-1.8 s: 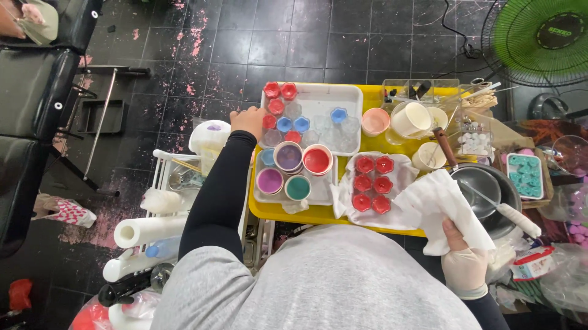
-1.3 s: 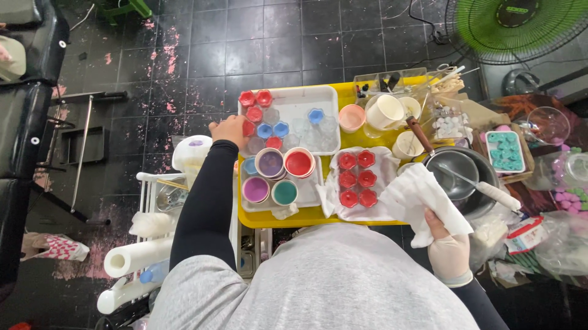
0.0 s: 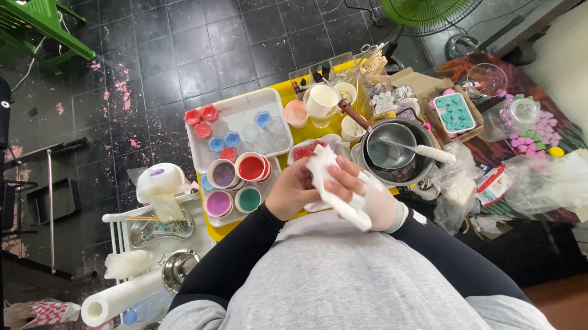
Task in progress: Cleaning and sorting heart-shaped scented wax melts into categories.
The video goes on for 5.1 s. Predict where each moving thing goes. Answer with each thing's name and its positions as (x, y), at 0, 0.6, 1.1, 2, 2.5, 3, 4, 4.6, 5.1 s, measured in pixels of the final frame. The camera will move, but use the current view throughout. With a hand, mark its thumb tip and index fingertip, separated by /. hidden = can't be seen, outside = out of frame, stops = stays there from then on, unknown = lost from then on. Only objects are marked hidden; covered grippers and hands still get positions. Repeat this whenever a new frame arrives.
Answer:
white paper towel: (333, 186) (337, 197) (338, 190) (356, 171) (367, 186) (405, 198) (377, 194) (370, 197) (367, 196)
red wax in flower-shaped glass: hidden hidden (323, 190) (339, 192) (319, 156) (341, 141) (331, 150) stops
red wax in flower-shaped glass: (228, 154) (228, 154) (228, 154) (228, 154) (228, 154) (228, 154) (228, 154) (228, 154) (226, 142)
left hand: (327, 192)/(326, 167) (330, 203)/(330, 172) (333, 205)/(325, 149) (343, 205)/(345, 180) (332, 171)/(321, 143) (342, 153)/(343, 131) (216, 137)/(215, 133) (217, 144)/(218, 135) (222, 147)/(219, 130)
right hand: (336, 213)/(329, 178) (341, 211)/(331, 204) (331, 207)/(328, 176) (367, 171)/(332, 169) (373, 170)/(370, 198) (410, 186)/(395, 189) (378, 181)/(367, 183) (372, 186)/(363, 190) (368, 183)/(359, 188)

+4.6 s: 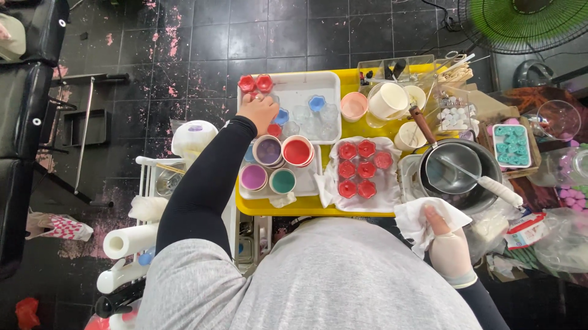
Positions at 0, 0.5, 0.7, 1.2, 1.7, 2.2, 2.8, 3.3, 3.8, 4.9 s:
white paper towel: (424, 220) (421, 218) (421, 217) (420, 217) (387, 170) (385, 193) (402, 216) (402, 212) (398, 197) (395, 208)
red wax in flower-shaped glass: (274, 130) (275, 125) (276, 126) (269, 114) (342, 168) (372, 203) (381, 224) (377, 215) (363, 192) (368, 167)
left hand: (268, 125)/(271, 116) (273, 130)/(275, 112) (274, 130)/(272, 114) (271, 127)/(267, 105) (346, 185)/(342, 139) (375, 221)/(359, 155) (390, 246)/(396, 194) (392, 242)/(402, 197) (385, 205)/(370, 154) (362, 155)/(367, 141)
right hand: (430, 209)/(418, 210) (427, 205)/(414, 207) (426, 205)/(413, 206) (425, 206)/(413, 205) (390, 180)/(383, 159) (388, 215)/(362, 177) (394, 245)/(367, 214) (399, 229)/(373, 211) (382, 196)/(377, 193) (391, 224)/(385, 201)

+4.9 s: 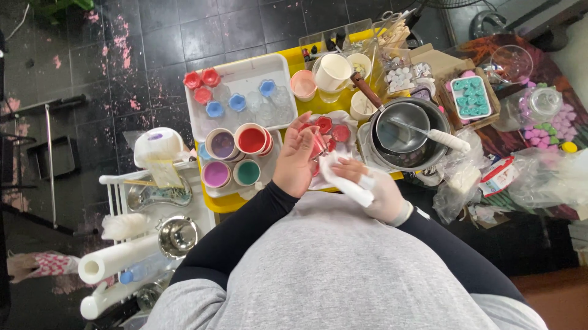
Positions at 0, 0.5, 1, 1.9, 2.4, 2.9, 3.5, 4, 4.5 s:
white paper towel: (344, 180) (396, 175) (383, 189) (394, 173) (337, 153) (330, 171) (351, 177) (419, 173) (418, 178)
red wax in flower-shaped glass: (315, 145) (350, 171) (360, 131) (372, 125) (322, 155) (298, 157) (320, 142) (335, 158) hidden
left hand: (304, 134)/(309, 120) (335, 158)/(358, 130) (368, 142)/(366, 103) (364, 112)/(374, 94) (339, 167)/(324, 132) (289, 161)/(276, 135) (340, 159)/(323, 141) (344, 172)/(343, 145) (351, 163)/(357, 144)
right hand: (344, 196)/(332, 175) (404, 175)/(399, 164) (379, 183)/(404, 136) (399, 166)/(400, 130) (334, 167)/(326, 132) (332, 186)/(314, 166) (367, 149)/(337, 143) (441, 162)/(426, 143) (444, 170)/(427, 152)

